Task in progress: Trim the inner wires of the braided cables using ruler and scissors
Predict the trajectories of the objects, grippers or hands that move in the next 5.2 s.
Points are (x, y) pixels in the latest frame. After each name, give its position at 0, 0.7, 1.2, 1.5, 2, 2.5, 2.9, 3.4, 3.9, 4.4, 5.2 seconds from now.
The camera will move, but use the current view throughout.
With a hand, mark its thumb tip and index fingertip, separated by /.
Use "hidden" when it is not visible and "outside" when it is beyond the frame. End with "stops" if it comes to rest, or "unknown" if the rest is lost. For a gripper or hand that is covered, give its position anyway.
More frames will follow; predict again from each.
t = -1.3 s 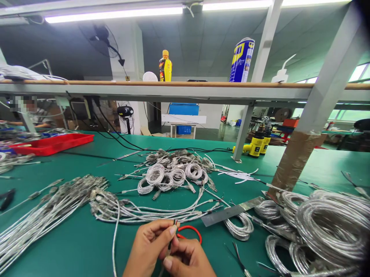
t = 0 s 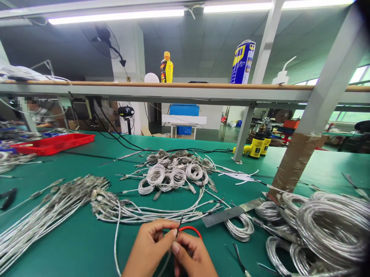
silver braided cable: (115, 255) (115, 257) (116, 258) (116, 258) (116, 257) (112, 256) (112, 257) (110, 256) (112, 256) (113, 261) (114, 269)
steel ruler: (234, 212) (234, 212) (234, 212) (234, 212) (234, 212) (234, 212) (234, 212) (237, 211) (229, 218) (221, 219) (226, 216)
left hand: (177, 230)/(180, 227) (177, 231)/(177, 235) (179, 226)/(178, 229) (178, 226)/(178, 227) (183, 230)/(182, 228) (186, 235)/(184, 240) (186, 232)/(184, 240) (186, 236)/(183, 251) (189, 236)/(184, 251) (190, 240)/(186, 253) (191, 245)/(187, 259)
right hand: (173, 244)/(170, 258) (167, 254)/(166, 257) (167, 258)/(160, 261) (167, 261)/(160, 265) (168, 255)/(162, 260) (182, 228)/(175, 233) (183, 226)/(178, 232) (199, 208)/(198, 213) (193, 214)/(203, 233) (197, 211)/(206, 234) (198, 210)/(207, 231)

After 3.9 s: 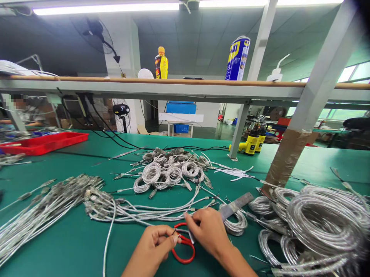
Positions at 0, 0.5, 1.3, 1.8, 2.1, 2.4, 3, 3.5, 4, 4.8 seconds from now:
silver braided cable: (105, 255) (107, 260) (112, 267) (112, 268) (112, 268) (112, 267) (111, 265) stops
steel ruler: (223, 214) (216, 215) (220, 211) (220, 212) (220, 212) (220, 211) (224, 211) (220, 212) stops
left hand: (183, 232)/(179, 248) (185, 236)/(180, 250) (186, 241)/(182, 255) (184, 242)/(182, 256) (184, 243)/(182, 257) (184, 243)/(182, 256) (183, 239)/(182, 247) (184, 244)/(180, 256) stops
right hand: (188, 210)/(198, 229) (192, 208)/(201, 230) (193, 206)/(201, 227) (194, 207)/(203, 226) (194, 208)/(204, 226) (194, 209)/(205, 227) (200, 203)/(206, 222) (196, 206)/(204, 226) stops

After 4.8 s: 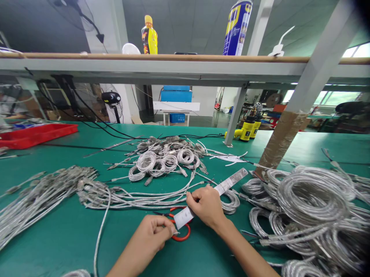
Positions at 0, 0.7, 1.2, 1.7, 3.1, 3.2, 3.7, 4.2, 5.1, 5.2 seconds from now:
silver braided cable: (96, 250) (98, 249) (98, 249) (88, 245) stops
silver braided cable: hidden hidden hidden hidden (118, 211) (119, 221) (116, 233) (118, 234) (116, 224) (117, 223)
left hand: (177, 226)/(175, 237) (173, 220)/(172, 232) (173, 220)/(173, 231) (179, 259)/(185, 254) (152, 215)/(161, 204) (164, 214)/(167, 193) (164, 214)/(166, 212) (167, 207)/(173, 204) (163, 203)/(167, 202) (163, 203)/(166, 202)
right hand: (189, 192)/(197, 209) (189, 193)/(197, 209) (188, 194)/(198, 209) (192, 192)/(199, 207) (174, 196)/(173, 214) (170, 202)/(170, 218) (171, 193)/(174, 211) (168, 200)/(167, 200) (153, 226)/(158, 228) (153, 229)/(157, 231)

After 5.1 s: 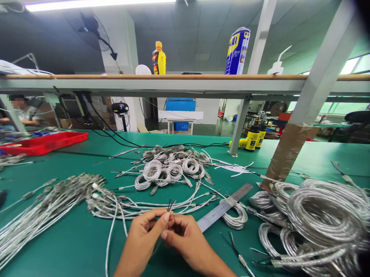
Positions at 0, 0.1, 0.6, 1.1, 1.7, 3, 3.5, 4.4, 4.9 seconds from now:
silver braided cable: (127, 234) (128, 233) (128, 234) (129, 233) (130, 235) hidden (129, 237) (132, 238) (136, 240)
right hand: (161, 237)/(166, 240) (161, 241)/(164, 244) (156, 248)/(154, 244) (174, 216)/(170, 215) (175, 213)/(177, 217) unknown

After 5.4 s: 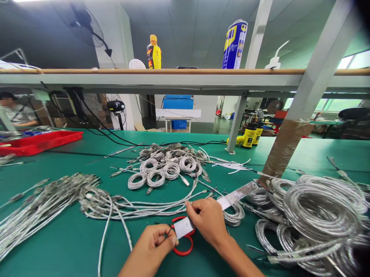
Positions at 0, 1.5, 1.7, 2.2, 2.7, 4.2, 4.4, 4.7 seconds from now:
silver braided cable: (131, 244) (126, 246) (126, 247) (126, 247) (125, 246) (128, 264) stops
left hand: (180, 236)/(175, 247) (183, 238)/(179, 251) (182, 241)/(179, 252) (181, 242)/(179, 251) (179, 240)/(178, 249) (185, 269)/(179, 276) unknown

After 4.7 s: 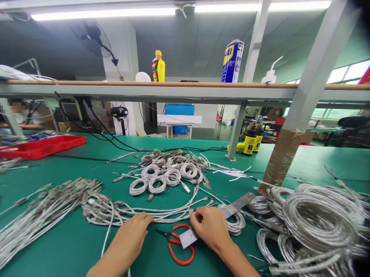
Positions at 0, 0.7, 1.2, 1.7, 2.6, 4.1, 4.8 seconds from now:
silver braided cable: (155, 221) (147, 229) (146, 258) (122, 257) (113, 264) (114, 266) (113, 260)
left hand: (141, 230)/(154, 223) (133, 231)/(141, 232) (135, 248)/(152, 225) (179, 235)/(178, 226) (174, 224)/(176, 225) (165, 218)/(167, 215) (167, 216)/(172, 216)
right hand: (193, 211)/(198, 225) (187, 208)/(184, 194) (183, 211)/(178, 214) (176, 214)/(176, 217) (171, 217)/(171, 222) (156, 254)/(156, 247) (164, 239)/(167, 235)

